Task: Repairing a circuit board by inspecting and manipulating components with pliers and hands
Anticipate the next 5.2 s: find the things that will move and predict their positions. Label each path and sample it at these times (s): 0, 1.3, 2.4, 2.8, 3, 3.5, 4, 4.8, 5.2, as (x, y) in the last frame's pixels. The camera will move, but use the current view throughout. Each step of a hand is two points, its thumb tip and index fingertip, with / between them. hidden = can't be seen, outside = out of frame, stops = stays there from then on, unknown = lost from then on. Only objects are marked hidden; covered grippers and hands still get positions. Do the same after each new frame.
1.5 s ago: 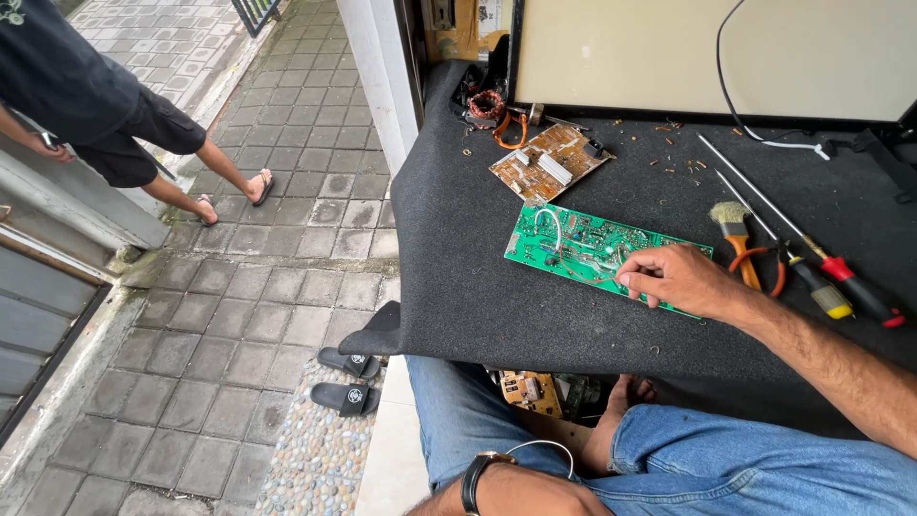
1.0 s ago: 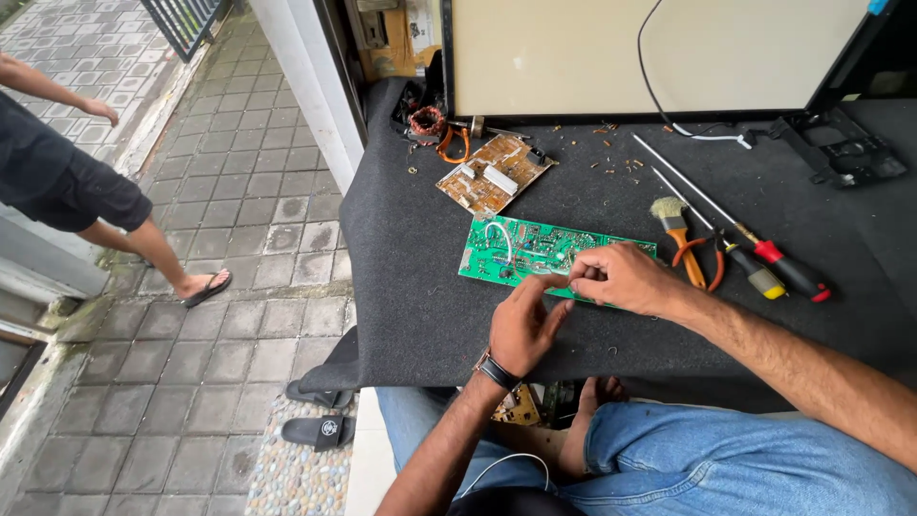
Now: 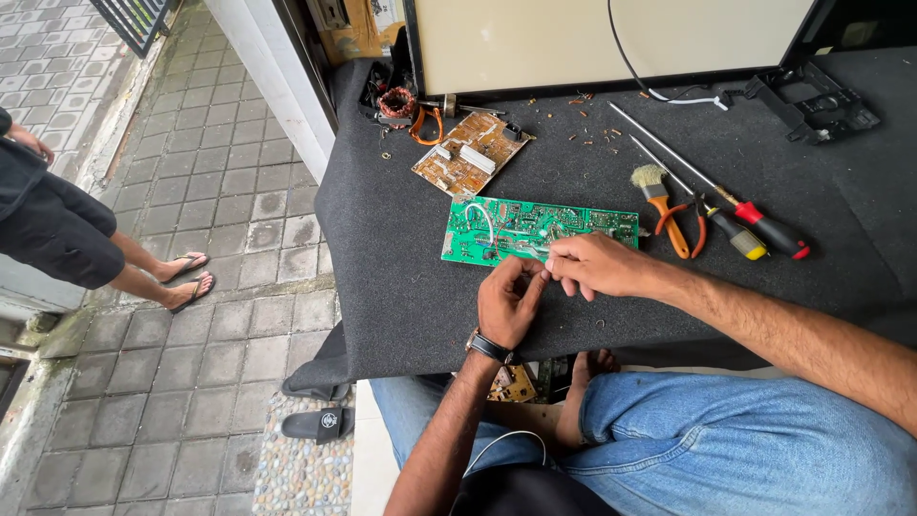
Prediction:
green circuit board: (540, 238) (540, 238) (540, 238) (540, 238) (540, 238) (540, 238) (540, 238) (542, 245) (535, 212)
orange-handled cutting pliers: (686, 222) hidden (625, 224) (554, 252) (554, 254) (558, 254) (661, 187) (714, 237) (714, 237)
left hand: (544, 272)/(540, 275) (534, 264)/(532, 268) (533, 262)/(532, 261) (522, 257)/(523, 256) (522, 257)/(523, 257) (522, 258)/(525, 259) (529, 265)/(529, 265) (557, 280)/(551, 278) (537, 255)/(528, 224)
right hand: (547, 261)/(553, 277) (620, 200)/(630, 215) (618, 210)/(605, 212) (552, 253)/(544, 243) (548, 255)/(543, 247) (553, 262)/(555, 256) (648, 191)/(647, 209) (646, 257)/(649, 234) (633, 201)/(627, 166)

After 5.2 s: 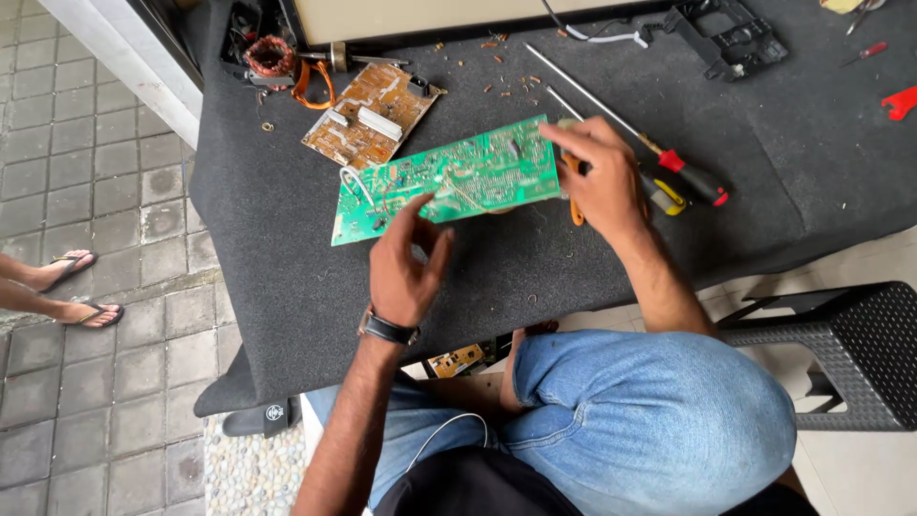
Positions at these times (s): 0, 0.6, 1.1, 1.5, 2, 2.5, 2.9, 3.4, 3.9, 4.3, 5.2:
green circuit board: (447, 182) (423, 153) (442, 192) (431, 204) (424, 212) (423, 208) (431, 198) (427, 199) (427, 211) (433, 212) (455, 208)
small metal blade: hidden (538, 187) (568, 157) (547, 178) (511, 196) (508, 203) (510, 191) (513, 180) (542, 185) (537, 170) (558, 177)
left hand: (450, 236)/(436, 202) (409, 195)/(402, 182) (446, 233)/(438, 209) (452, 245)/(446, 222) (463, 249)/(449, 224) (459, 235)/(449, 224) (455, 191)/(448, 172) (468, 208)/(431, 165) (459, 202)/(413, 169) (452, 200)/(411, 170) (417, 196)/(400, 183)
right hand: (550, 162)/(539, 124) (543, 191)/(542, 177) (560, 178)/(571, 173) (534, 191)/(542, 173) (521, 200)/(527, 195) (516, 205)/(521, 203) (516, 195)/(520, 196) (515, 188)/(522, 176) (544, 192)/(550, 189) (539, 175)/(547, 170) (564, 183)/(572, 178)

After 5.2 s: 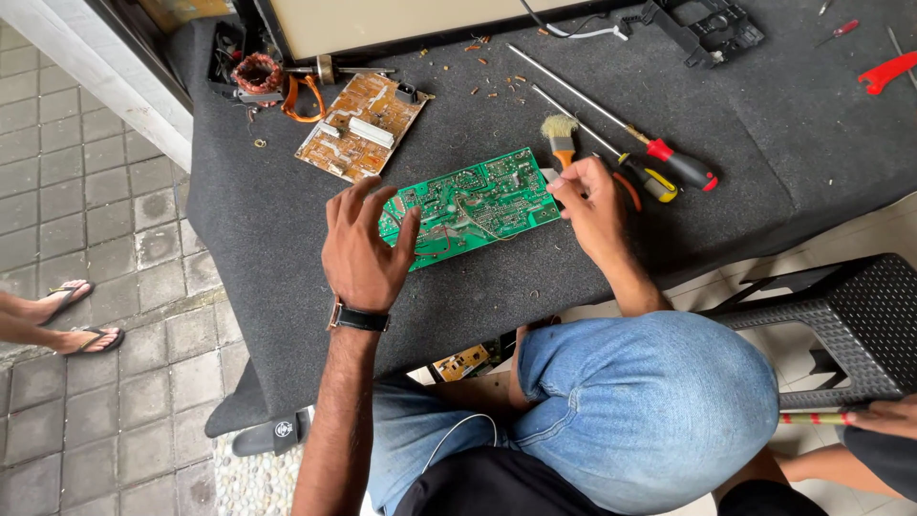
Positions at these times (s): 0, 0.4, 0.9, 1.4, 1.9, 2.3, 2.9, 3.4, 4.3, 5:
small metal blade: (550, 176) (550, 185) (564, 179) (566, 195) (562, 197) (560, 198) (555, 200) (558, 206) (511, 207) (501, 222)
left hand: (414, 205)/(396, 193) (374, 194)/(370, 195) (368, 205)/(373, 203) (494, 248)/(488, 220) (469, 208)/(464, 209) (464, 206)/(452, 200) (523, 232)/(518, 216) (481, 199)/(484, 205) (480, 200)/(475, 212) (481, 200)/(477, 213)
right hand: (557, 182)/(564, 176) (556, 187)/(563, 182) (568, 188)/(577, 184) (575, 200)/(581, 197) (565, 203)/(572, 184) (563, 205)/(567, 189) (556, 210)/(559, 192) (552, 217)/(559, 196) (505, 209)/(499, 206) (498, 217)/(490, 218)

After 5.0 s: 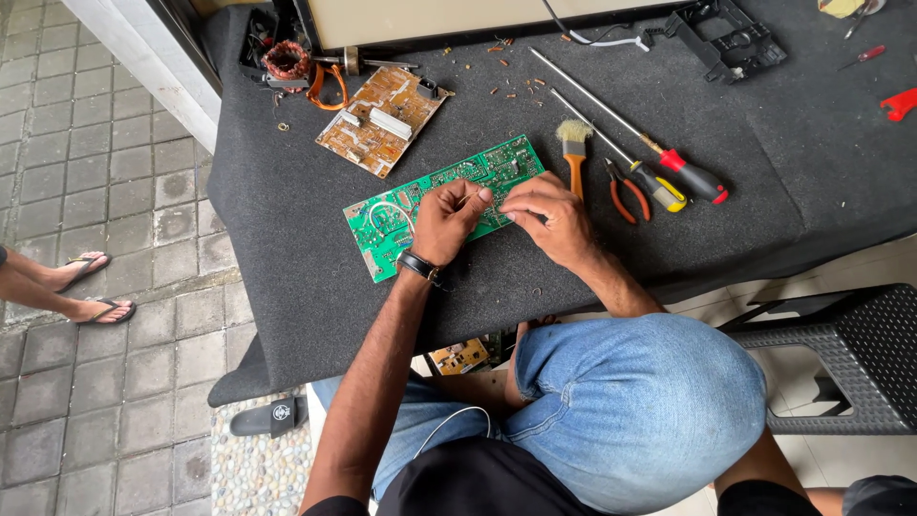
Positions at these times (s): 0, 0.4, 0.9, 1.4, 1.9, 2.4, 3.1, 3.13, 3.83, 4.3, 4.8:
small metal blade: (510, 214) (529, 206) (532, 204) (539, 209) (542, 213) (541, 213) (535, 203) (531, 205) stops
left hand: (492, 191)/(488, 204) (490, 190)/(485, 204) (497, 194)/(492, 205) (500, 200)/(496, 206) (503, 211)/(499, 214) (506, 211)/(511, 204) (497, 204)/(495, 201) (497, 204)/(496, 201) (502, 211)/(498, 207) (508, 219)/(505, 213) (502, 210)/(500, 207)
right hand: (507, 209)/(499, 208) (524, 205)/(522, 201) (529, 205)/(531, 200) (535, 201)/(536, 197) (537, 200)/(540, 196) (536, 200)/(539, 196) (531, 207)/(535, 203) (527, 211)/(531, 207) (522, 212)/(524, 207) (523, 211)/(524, 208) (527, 207)/(528, 205)

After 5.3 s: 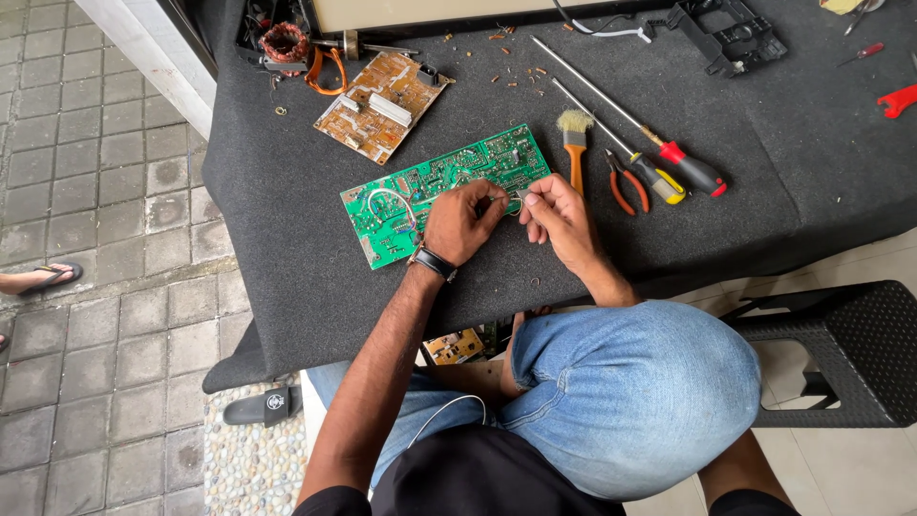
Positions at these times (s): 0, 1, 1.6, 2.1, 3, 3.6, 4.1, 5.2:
right hand: (529, 196)/(528, 194) (522, 206)/(523, 209) (527, 203)/(527, 207) (528, 200)/(528, 198) (531, 195)/(522, 205) (532, 194)/(523, 205) (531, 195)/(521, 204) (517, 209)/(516, 217)

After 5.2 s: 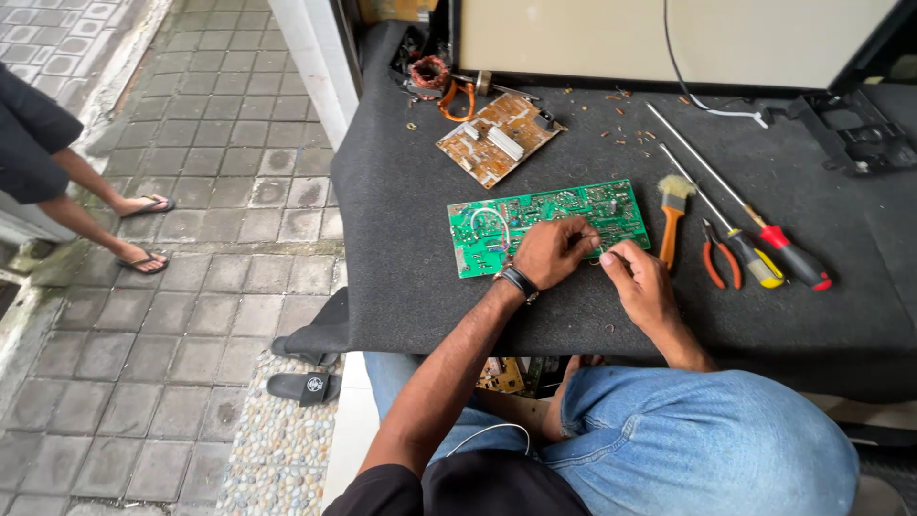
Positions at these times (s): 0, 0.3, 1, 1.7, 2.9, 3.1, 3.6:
right hand: (609, 256)/(605, 263) (605, 258)/(605, 269) (611, 254)/(612, 251) stops

